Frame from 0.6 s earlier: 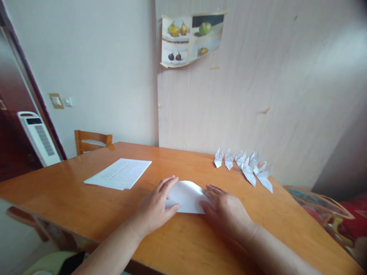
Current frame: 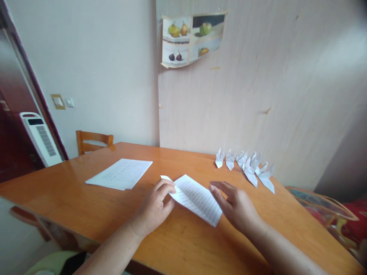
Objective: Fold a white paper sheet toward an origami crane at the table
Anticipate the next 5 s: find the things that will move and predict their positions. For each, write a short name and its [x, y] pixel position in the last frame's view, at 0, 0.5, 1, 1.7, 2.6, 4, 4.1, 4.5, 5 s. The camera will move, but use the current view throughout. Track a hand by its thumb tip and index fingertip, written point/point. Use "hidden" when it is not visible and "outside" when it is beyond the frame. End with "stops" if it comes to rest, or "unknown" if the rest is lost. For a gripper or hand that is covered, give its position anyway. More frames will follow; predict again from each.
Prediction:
white folded paper sheet: [194, 199] [196, 205] [197, 210] [192, 206] [197, 195] [192, 190] [192, 189] [191, 193] [192, 196]
left hand: [169, 197]/[176, 196] [172, 207]/[182, 198] [177, 204]/[186, 201] [175, 197]/[181, 194] [175, 201]/[176, 202] [200, 211]/[199, 191] [201, 212]/[198, 191] [199, 215]/[196, 194] [197, 224]/[197, 201]
right hand: [213, 188]/[209, 187] [214, 195]/[208, 194] [219, 192]/[212, 191] [218, 210]/[204, 197] [218, 203]/[219, 210] [201, 217]/[194, 195] [201, 217]/[195, 194] [201, 220]/[196, 197] [203, 223]/[195, 201]

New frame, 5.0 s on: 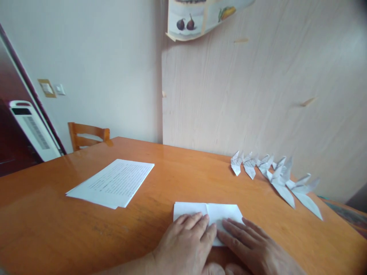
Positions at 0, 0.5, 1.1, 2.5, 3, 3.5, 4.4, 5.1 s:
left hand: [222, 274]/[216, 228] [219, 269]/[214, 231] [209, 246]/[211, 231] [210, 242]/[207, 234] [208, 242]/[209, 234] [210, 254]/[218, 227] outside/[218, 226] outside/[220, 238]
right hand: [229, 271]/[215, 232] [232, 266]/[218, 230] [235, 252]/[223, 224] unknown

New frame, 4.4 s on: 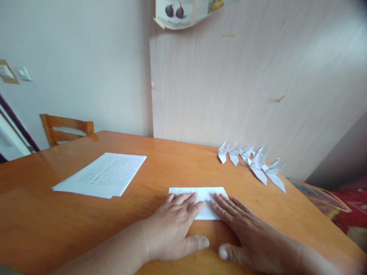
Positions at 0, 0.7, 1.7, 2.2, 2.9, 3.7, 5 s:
white folded paper sheet: [201, 202] [200, 203] [201, 205] [201, 206] [198, 203] [199, 204] [193, 204]
left hand: [209, 244]/[207, 203] outside/[208, 212] [201, 272]/[209, 211] outside/[209, 212] outside/[210, 212] [189, 219]/[201, 205] [175, 221]/[190, 202]
right hand: [226, 257]/[215, 202] [222, 254]/[212, 203] outside/[219, 218] [245, 251]/[238, 219] [211, 213]/[214, 214] [207, 216]/[212, 216] [213, 215]/[213, 214]

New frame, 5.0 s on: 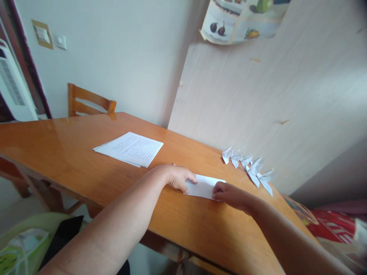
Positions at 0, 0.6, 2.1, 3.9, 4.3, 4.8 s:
left hand: [188, 194]/[199, 184] [199, 199]/[206, 201] [192, 212]/[185, 196] [202, 201]/[198, 194] [188, 197]/[182, 194] [191, 183]/[191, 182]
right hand: [216, 198]/[215, 198] [208, 194]/[208, 190] [207, 192]/[207, 188] [207, 195]/[209, 195] [208, 197]/[212, 196] [212, 199]/[214, 197]

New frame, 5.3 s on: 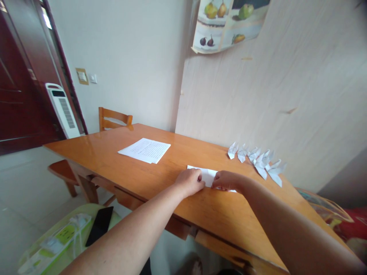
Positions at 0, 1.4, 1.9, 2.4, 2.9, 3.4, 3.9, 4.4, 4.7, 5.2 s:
white folded paper sheet: [208, 178] [210, 178] [211, 178] [211, 178] [213, 177] [210, 177] [210, 178] [213, 179] [214, 179] [215, 181]
left hand: [203, 184]/[199, 182] [203, 183]/[201, 182] [203, 183]/[199, 182] [201, 183]/[198, 182] [198, 176]/[199, 177] [204, 165]/[202, 162] [213, 180]/[209, 162] [209, 188]/[212, 166] [210, 188]/[215, 163] [212, 190]/[217, 162]
right hand: [214, 189]/[217, 189] [227, 191]/[233, 192] [232, 191]/[241, 194] [234, 189]/[240, 193] [235, 176]/[234, 178] [233, 175]/[229, 171] [227, 180]/[224, 169] [227, 180]/[224, 169] [227, 179]/[226, 167] [233, 174]/[231, 166]

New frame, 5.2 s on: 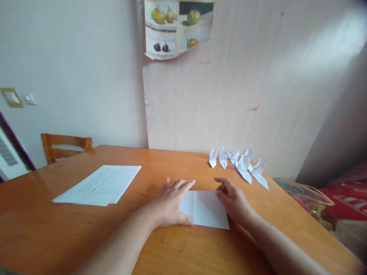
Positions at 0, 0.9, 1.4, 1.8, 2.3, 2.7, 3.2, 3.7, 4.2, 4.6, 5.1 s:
white folded paper sheet: [198, 209] [188, 170] [190, 218] [194, 219] [198, 215] [197, 216] [189, 221] stops
left hand: [195, 227]/[196, 182] [183, 176]/[186, 176] [193, 206]/[194, 196] [189, 202]/[190, 188] [194, 219]/[199, 210] [192, 219]/[197, 205] [194, 223]/[196, 191] [194, 223]/[196, 201] [191, 220]/[193, 199] [190, 217]/[193, 203] [190, 217]/[193, 202]
right hand: [218, 192]/[214, 181] [228, 176]/[223, 180] [221, 179]/[210, 189] [213, 195]/[214, 199] [215, 190]/[211, 191] [213, 197]/[209, 196] [216, 214]/[201, 202] [216, 222]/[202, 221] [217, 224]/[203, 226] stops

